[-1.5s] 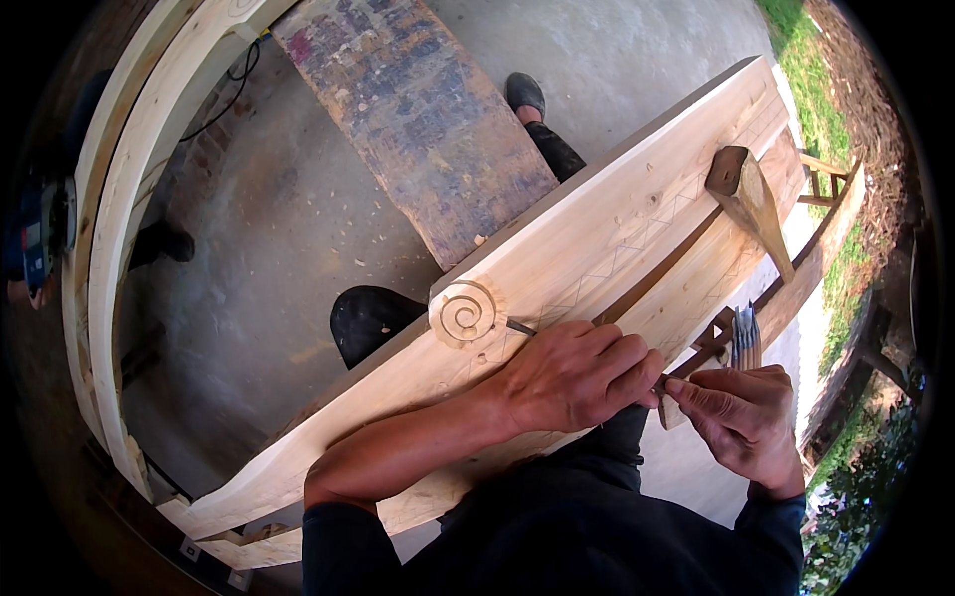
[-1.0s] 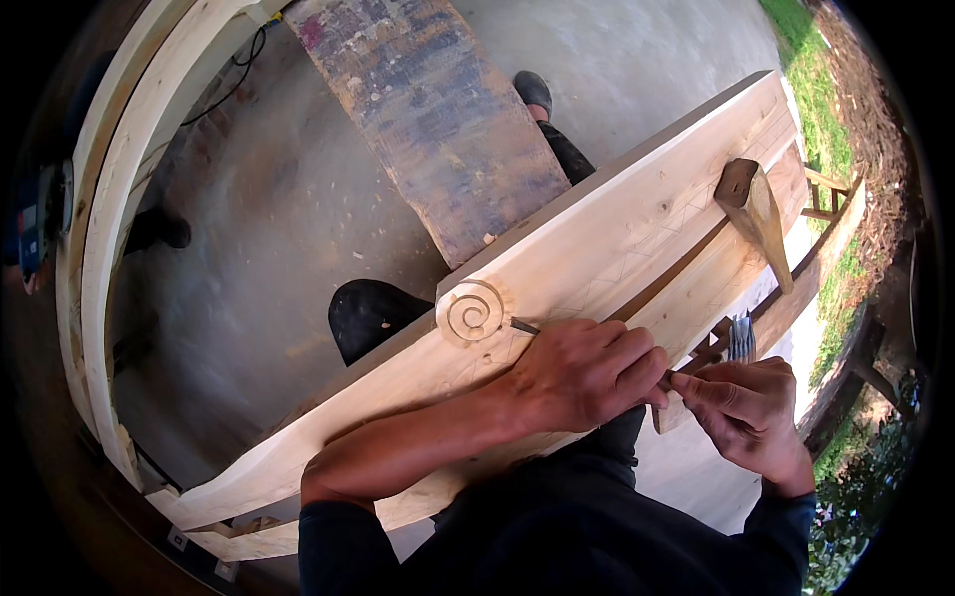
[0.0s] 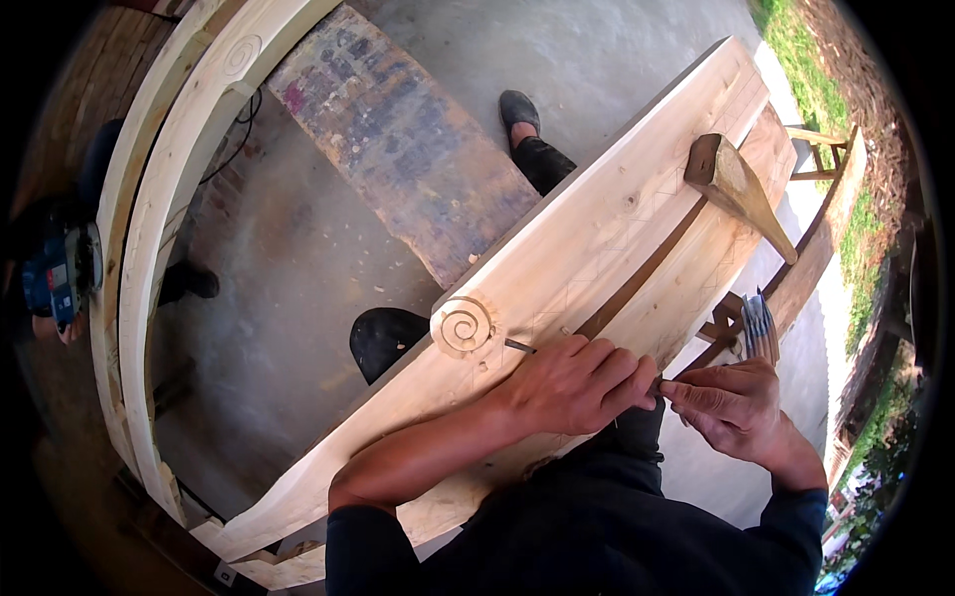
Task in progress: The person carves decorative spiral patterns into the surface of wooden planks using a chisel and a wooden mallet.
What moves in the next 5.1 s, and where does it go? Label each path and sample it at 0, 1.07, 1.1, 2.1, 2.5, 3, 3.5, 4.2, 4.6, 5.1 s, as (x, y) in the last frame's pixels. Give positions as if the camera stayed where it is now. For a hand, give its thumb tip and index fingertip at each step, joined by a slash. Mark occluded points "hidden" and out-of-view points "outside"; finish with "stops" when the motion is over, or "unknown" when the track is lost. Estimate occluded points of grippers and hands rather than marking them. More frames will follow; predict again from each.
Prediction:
wood-handled carving chisel: (624, 375) (623, 351) (621, 350) (619, 369) (612, 364) (616, 388) (611, 370) (603, 408) stops
left hand: (650, 398)/(647, 362) (650, 373)/(643, 342) (650, 373)/(643, 341) (652, 395)/(645, 357) (653, 384)/(623, 363) (648, 413)/(637, 378) (655, 394)/(632, 365) (620, 436)/(609, 401) (624, 439)/(593, 413) (625, 433)/(593, 408)
right hand: (675, 406)/(663, 385) (683, 376)/(667, 353) (683, 376)/(666, 352) (676, 398)/(663, 374) (662, 390)/(652, 368) (664, 419)/(656, 397) (663, 402)/(652, 376) (645, 450)/(638, 426) (642, 449)/(629, 423) (644, 441)/(633, 417)

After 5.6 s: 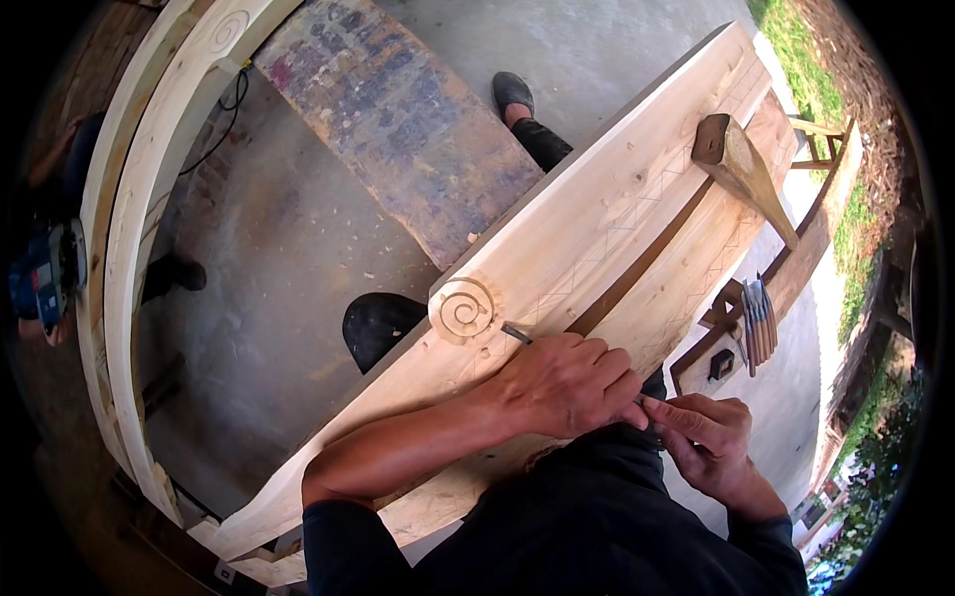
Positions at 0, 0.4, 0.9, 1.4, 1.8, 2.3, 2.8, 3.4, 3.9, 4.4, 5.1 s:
wood-handled carving chisel: (609, 383) (609, 383) (615, 377) (614, 373) (609, 373) (614, 381) (593, 398) (761, 408) (756, 414) (655, 358) (591, 396)
left hand: (641, 414)/(605, 389) (641, 413)/(605, 390) (647, 408)/(608, 385) (652, 398)/(607, 385) (654, 388)/(601, 384) (642, 378)/(599, 380) (639, 404)/(584, 401) (616, 357)/(628, 341) (591, 356)/(601, 351) (446, 304)/(451, 294) (628, 433)/(595, 402)
right hand: (657, 423)/(647, 397) (661, 423)/(649, 396) (667, 413)/(654, 388) (665, 410)/(654, 390) (661, 408)/(650, 389) (675, 445)/(685, 390) (636, 438)/(639, 408) (768, 437)/(774, 421) (770, 437)/(774, 423) (687, 424)/(696, 394) (634, 443)/(626, 415)

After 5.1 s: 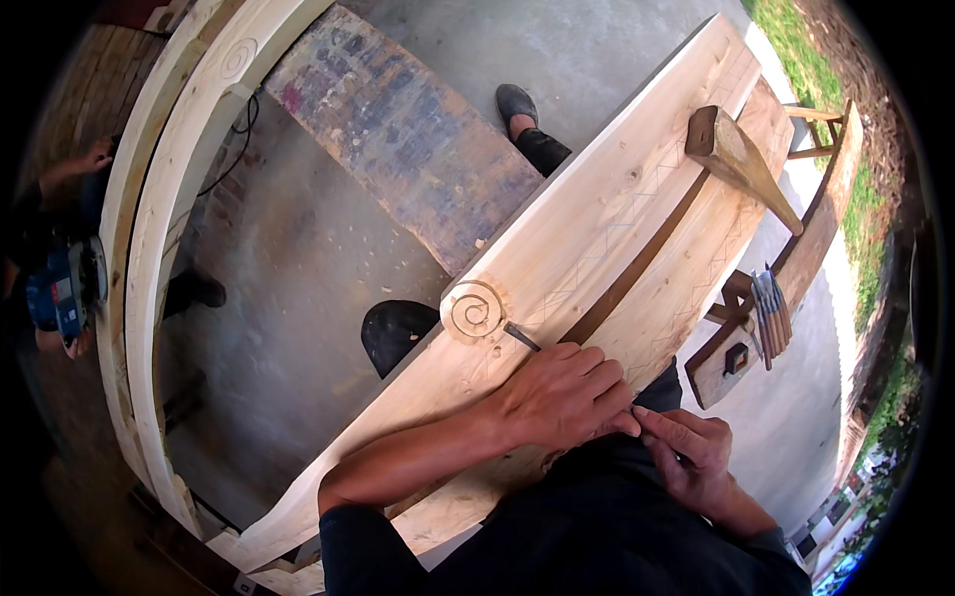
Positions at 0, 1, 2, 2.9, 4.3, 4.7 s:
wood-handled carving chisel: (603, 392) (621, 393) (623, 375) (630, 367) (621, 381) (621, 381)
left hand: (640, 427)/(606, 398) (641, 421)/(639, 385) (642, 408)/(635, 371) (649, 393)/(634, 367) (643, 407)/(627, 379) (647, 409)/(628, 377)
right hand: (648, 438)/(637, 410) (669, 433)/(659, 413) (677, 415)/(665, 389) (682, 399)/(668, 380) (668, 417)/(660, 392) (671, 416)/(662, 391)

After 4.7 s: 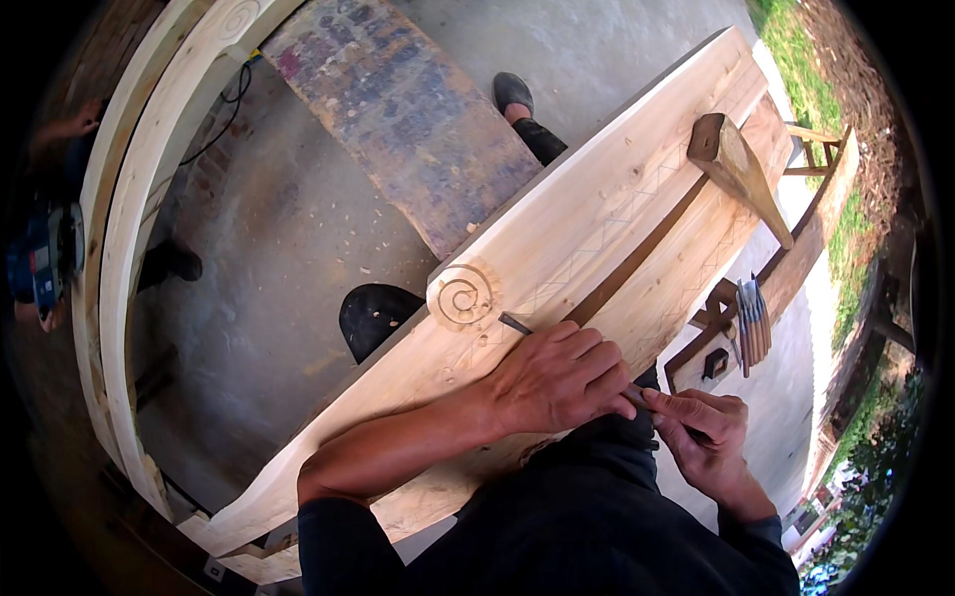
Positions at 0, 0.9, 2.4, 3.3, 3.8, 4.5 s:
wood-handled carving chisel: (606, 378) (594, 396) (613, 367) (619, 369) (617, 364) (610, 357)
left hand: (631, 407)/(614, 375) (629, 408)/(607, 384) (629, 387)/(630, 357) (619, 383)/(635, 358) (614, 378)/(639, 350) (626, 374)/(625, 347)
right hand: (654, 417)/(647, 391) (646, 425)/(638, 404) (662, 400)/(656, 375) (664, 407)/(658, 382) (664, 402)/(660, 374) (662, 387)/(654, 363)

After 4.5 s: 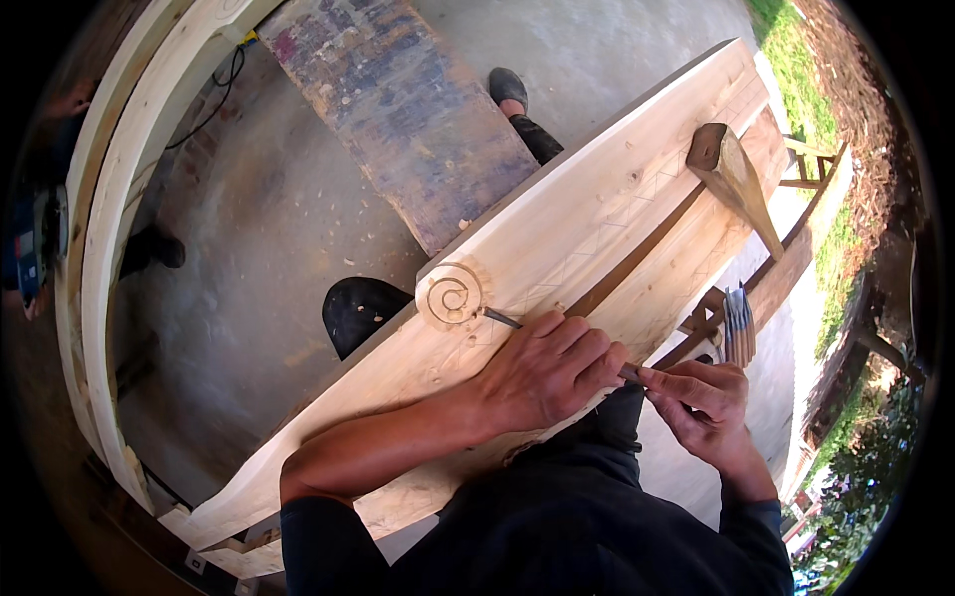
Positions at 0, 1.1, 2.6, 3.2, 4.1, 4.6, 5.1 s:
wood-handled carving chisel: (600, 361) (596, 380) (621, 358) (620, 354) (619, 346) stops
left hand: (615, 378)/(615, 351) (615, 403)/(616, 376) (644, 387)/(638, 351) (645, 372)/(633, 342) (644, 365)/(629, 339) (647, 363)/(626, 342) (644, 360)/(644, 332)
right hand: (651, 392)/(644, 369) (642, 420)/(635, 391) (666, 399)/(661, 370) (672, 382)/(664, 355) (676, 372)/(664, 350) stops

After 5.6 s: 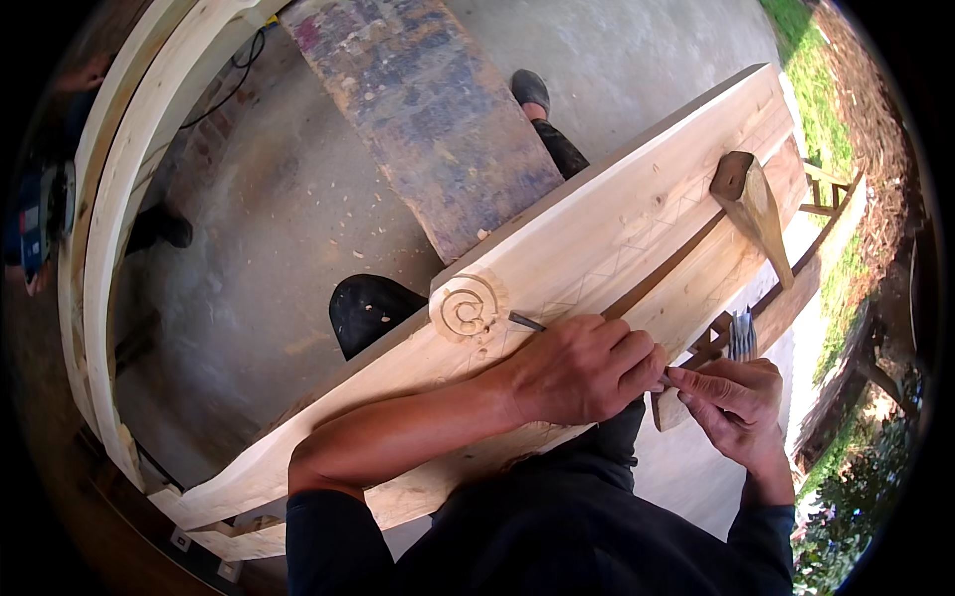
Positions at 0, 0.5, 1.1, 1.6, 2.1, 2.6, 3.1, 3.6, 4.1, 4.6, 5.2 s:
wood-handled carving chisel: (630, 364) (622, 358) (631, 369) (631, 362) (632, 358) (633, 355) (613, 387) (717, 381) (725, 439) (728, 421) (552, 419)
left hand: (650, 381)/(650, 354) (657, 382)/(636, 357) (652, 381)/(653, 356) (653, 377)/(656, 350) (657, 375)/(659, 347) (658, 381)/(660, 346) (646, 403)/(642, 371) (455, 367)/(431, 325) (407, 353)/(381, 325) (434, 378)/(427, 358) (578, 479)/(584, 431)
right hand: (682, 389)/(671, 366) (680, 388)/(666, 358) (679, 398)/(671, 374) (681, 390)/(672, 365) (688, 388)/(675, 359) (689, 384)/(678, 357) (666, 416)/(659, 393) (730, 441)/(733, 422) (727, 462)/(731, 450) (733, 461)/(738, 450) (575, 476)/(581, 439)

